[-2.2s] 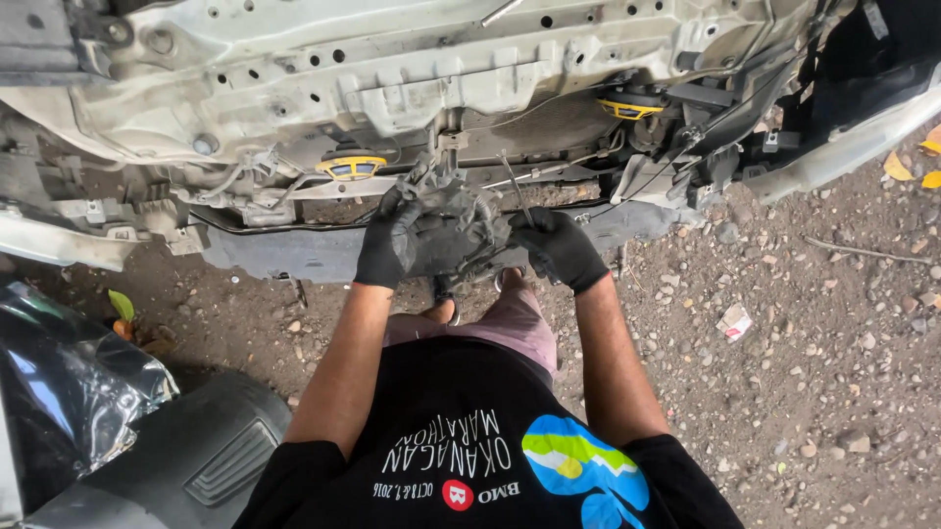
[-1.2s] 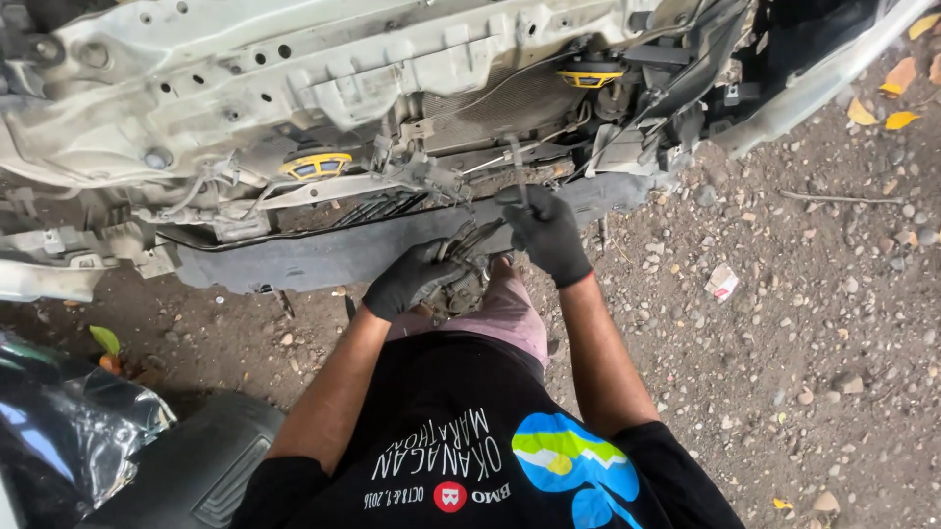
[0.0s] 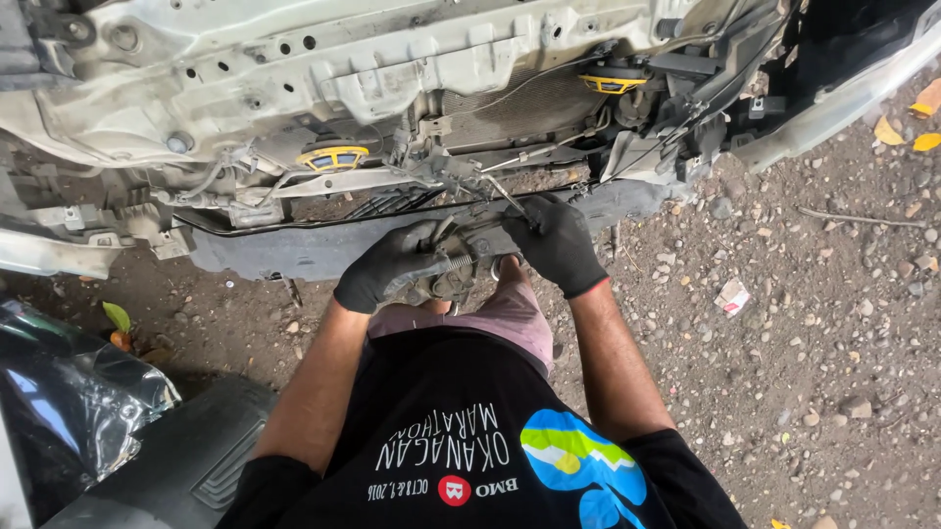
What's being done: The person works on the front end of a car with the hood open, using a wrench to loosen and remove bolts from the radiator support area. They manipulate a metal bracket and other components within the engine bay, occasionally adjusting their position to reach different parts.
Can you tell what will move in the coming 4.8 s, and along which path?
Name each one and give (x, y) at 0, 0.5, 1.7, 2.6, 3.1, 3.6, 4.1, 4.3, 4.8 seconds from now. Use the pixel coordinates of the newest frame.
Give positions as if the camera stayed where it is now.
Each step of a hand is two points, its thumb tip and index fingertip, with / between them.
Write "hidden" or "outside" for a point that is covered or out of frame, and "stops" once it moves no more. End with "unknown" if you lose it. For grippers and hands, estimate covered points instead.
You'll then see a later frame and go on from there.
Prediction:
metal hood latch assembly: (459, 259) (445, 246) (443, 244) (459, 229) (467, 223) (469, 216) (462, 230) stops
small bent-tip pry tool: (515, 204) (528, 194) (527, 194) (512, 186) (519, 176) (516, 184) (557, 223) (555, 212) (499, 208)
left hand: (439, 257)/(452, 224) (421, 259)/(427, 204) (418, 251)/(426, 204) (450, 235)/(439, 191) (468, 235)/(455, 189) (465, 228)/(454, 186) (450, 221)/(456, 191) (457, 224)/(456, 190) (451, 203)/(459, 176)
right hand: (506, 224)/(512, 217) (510, 213)/(514, 209) (507, 223)/(507, 220) (488, 223)/(487, 211) (488, 212)/(495, 215) (491, 208)/(500, 205) (550, 238)/(549, 223) (536, 224)/(534, 205) (480, 251)/(483, 187)

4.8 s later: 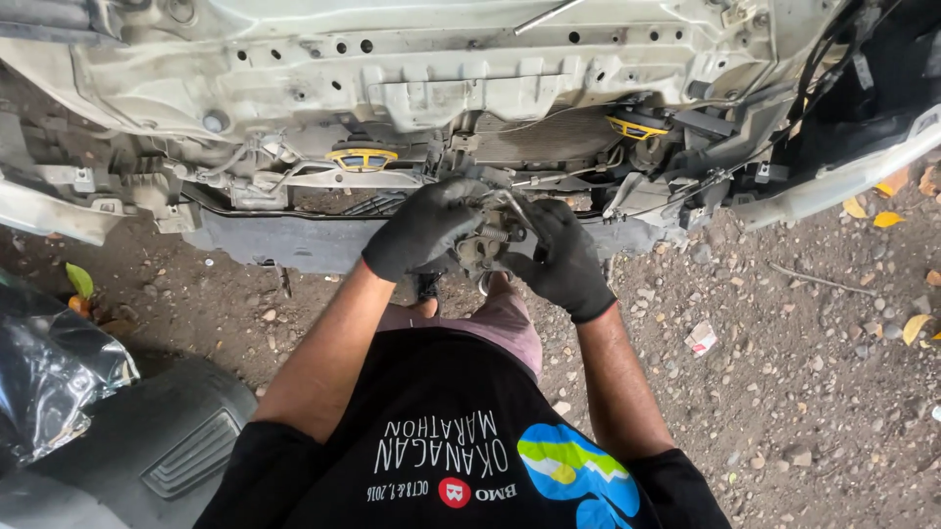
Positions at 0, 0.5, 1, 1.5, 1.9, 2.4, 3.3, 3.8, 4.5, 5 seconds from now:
metal hood latch assembly: (484, 235) (486, 230) (485, 231) (486, 223) (483, 230) (474, 233) (467, 232) (460, 232) (450, 229) (444, 226)
small bent-tip pry tool: (526, 223) (516, 220) (516, 220) (531, 209) (520, 216) (507, 216) (487, 221) (491, 219) (470, 221) (481, 206)
left hand: (476, 213)/(485, 187) (486, 218)/(491, 179) (478, 206)/(489, 177) (480, 218)/(489, 181) (472, 236)/(484, 194) (467, 226)/(478, 189) (466, 239)/(477, 197) (454, 240)/(469, 204) (446, 215)/(459, 195) (435, 215)/(448, 192)
right hand: (502, 261)/(515, 201) (485, 266)/(518, 205) (487, 267)/(513, 199) (509, 240)/(507, 219) (510, 241)/(513, 230) (500, 229)/(499, 205) (484, 240)/(485, 221) (481, 242)/(479, 228) (470, 231)/(468, 215) (471, 220)/(475, 204)

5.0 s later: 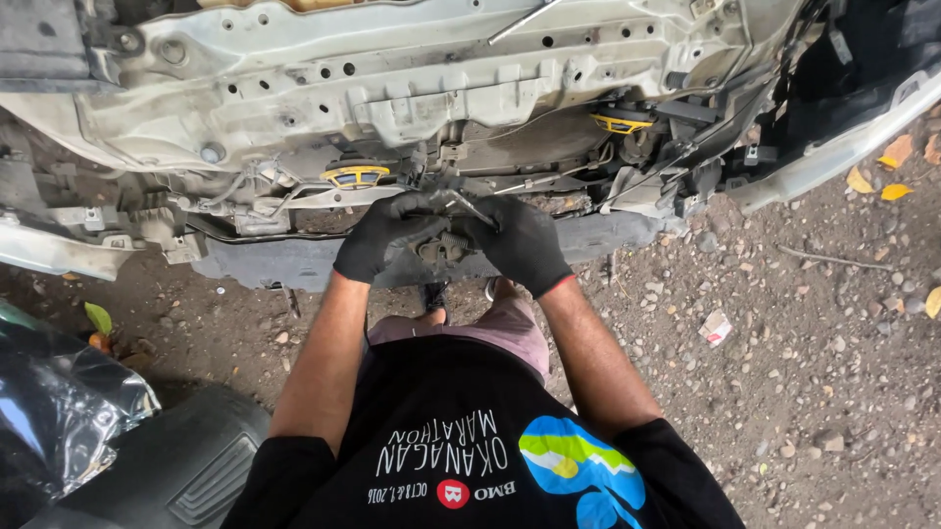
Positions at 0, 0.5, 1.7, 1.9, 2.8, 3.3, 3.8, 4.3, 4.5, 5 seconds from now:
metal hood latch assembly: (441, 232) (445, 232) (430, 196) (430, 195) (444, 212) (450, 223) (452, 209) stops
small bent-tip pry tool: (475, 210) (473, 205) (465, 168) (462, 171) (469, 186) (470, 192) (475, 186) (460, 196) (465, 195) (469, 206)
thin black hood release cable: (640, 179) (640, 179) (640, 179) (640, 179) (634, 166) (638, 170) (630, 187) (640, 192) (635, 200) (640, 205)
left hand: (432, 222)/(444, 199) (429, 199)/(441, 193) (399, 174)/(413, 162) (407, 185)/(418, 160) (427, 187)/(433, 172) (450, 198)/(455, 186) (441, 187)/(445, 179) (439, 195)/(446, 193) (438, 196)/(441, 185) (442, 200)/(439, 184)
right hand: (466, 224)/(469, 208) (480, 217)/(484, 208) (458, 182)/(464, 179) (455, 181)/(465, 184) (472, 198)/(488, 201) (470, 214)/(486, 206) (463, 207)/(487, 210) (472, 219)/(486, 216) (469, 215)/(485, 213) (473, 223)/(492, 219)

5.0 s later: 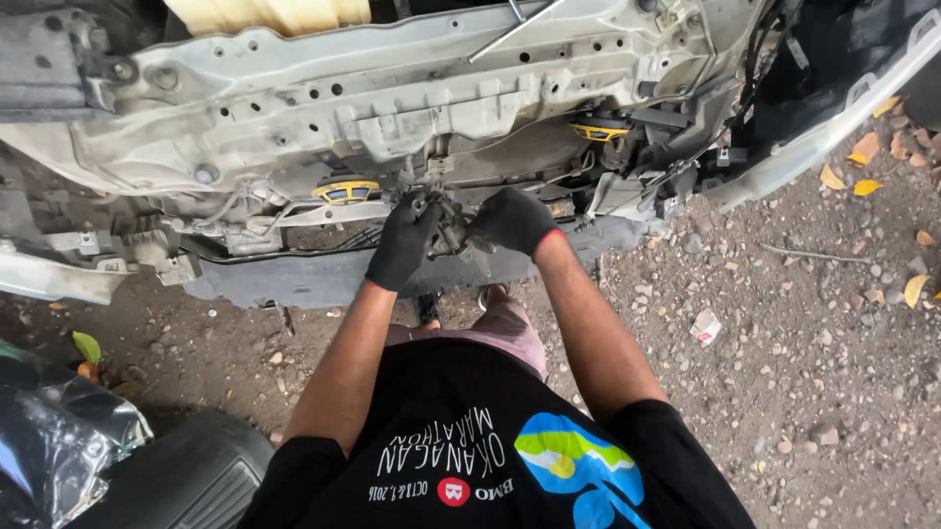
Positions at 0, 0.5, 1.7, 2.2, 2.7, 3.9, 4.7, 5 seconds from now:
metal hood latch assembly: (448, 225) (443, 226) (431, 221) (428, 227) (427, 227) (433, 233) (449, 232) (453, 232)
small bent-tip pry tool: (462, 215) (452, 209) (450, 204) (440, 212) (427, 226) (530, 240) (823, 443) (705, 395)
thin black hood release cable: (625, 203) (619, 200) (614, 188) (614, 188) (614, 188) hidden (889, 350) hidden
left hand: (435, 210)/(431, 195) (429, 210)/(433, 201) (416, 207)/(421, 195) (417, 206)/(424, 199) (415, 220)/(418, 202) (403, 222)/(408, 211) (421, 221)/(425, 212) (427, 213)/(432, 207)
right hand: (466, 231)/(484, 227) (453, 227)/(473, 228) (451, 211)/(456, 205) (449, 226)/(455, 218) (451, 238)/(457, 237) (540, 251)/(542, 246) outside/(922, 448) unknown

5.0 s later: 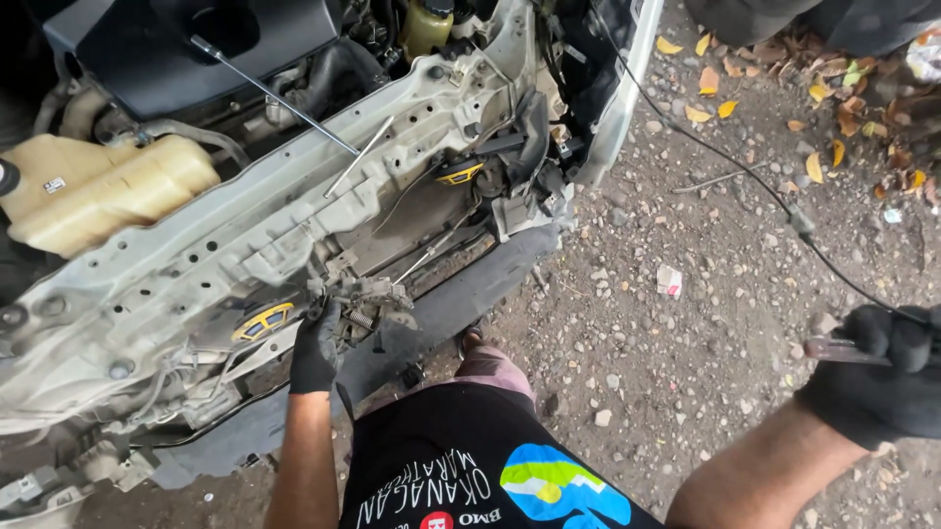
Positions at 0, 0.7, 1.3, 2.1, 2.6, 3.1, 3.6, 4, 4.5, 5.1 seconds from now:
metal hood latch assembly: (365, 309) (356, 338) (352, 374) (326, 399) (298, 429) (301, 418) (326, 355) (346, 356) hidden hidden
small bent-tip pry tool: (620, 343) (567, 347) (513, 357) (466, 335) (455, 329) (444, 324) (433, 318) (444, 319) (449, 308) (419, 311)
gray metal center support bracket: (368, 288) (368, 288) (368, 288) (368, 288) (329, 333) (333, 321) (323, 310) (323, 310) (318, 316) (311, 321)
left hand: (332, 304)/(337, 296) (325, 340)/(324, 331) (329, 374)/(336, 362) (300, 405)/(304, 396) (282, 441)/(281, 437) (274, 427)/(284, 423) (306, 355)/(310, 353) (327, 353)/(338, 351) (303, 308)/(306, 302) (323, 327)/(305, 325)

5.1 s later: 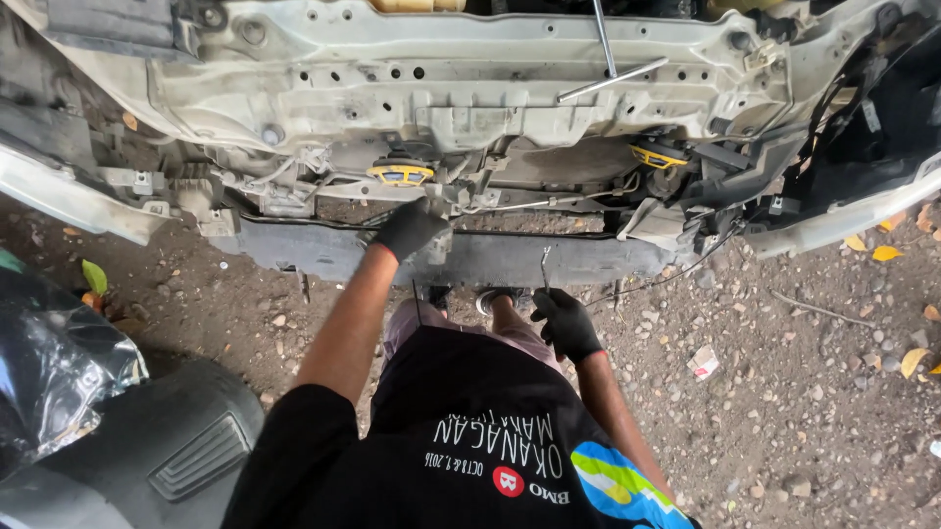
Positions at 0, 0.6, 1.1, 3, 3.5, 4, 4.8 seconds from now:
small bent-tip pry tool: (545, 276) (538, 268) (569, 269) hidden hidden hidden hidden
chrome T-handle socket wrench: (604, 35) (604, 35) (604, 35) (604, 35) outside (543, 236) (521, 247)
gray metal center support bracket: (441, 213) (465, 194) (460, 198) (462, 212) (462, 212) hidden hidden
left hand: (449, 226)/(431, 212) (471, 209)/(441, 193) (467, 210)/(443, 193) (422, 403)/(424, 406) (398, 371)/(399, 372) (504, 233)/(509, 221) (523, 204)/(525, 209)
right hand: (538, 296)/(535, 298) (534, 291)/(528, 287) (563, 303)/(556, 285) unknown

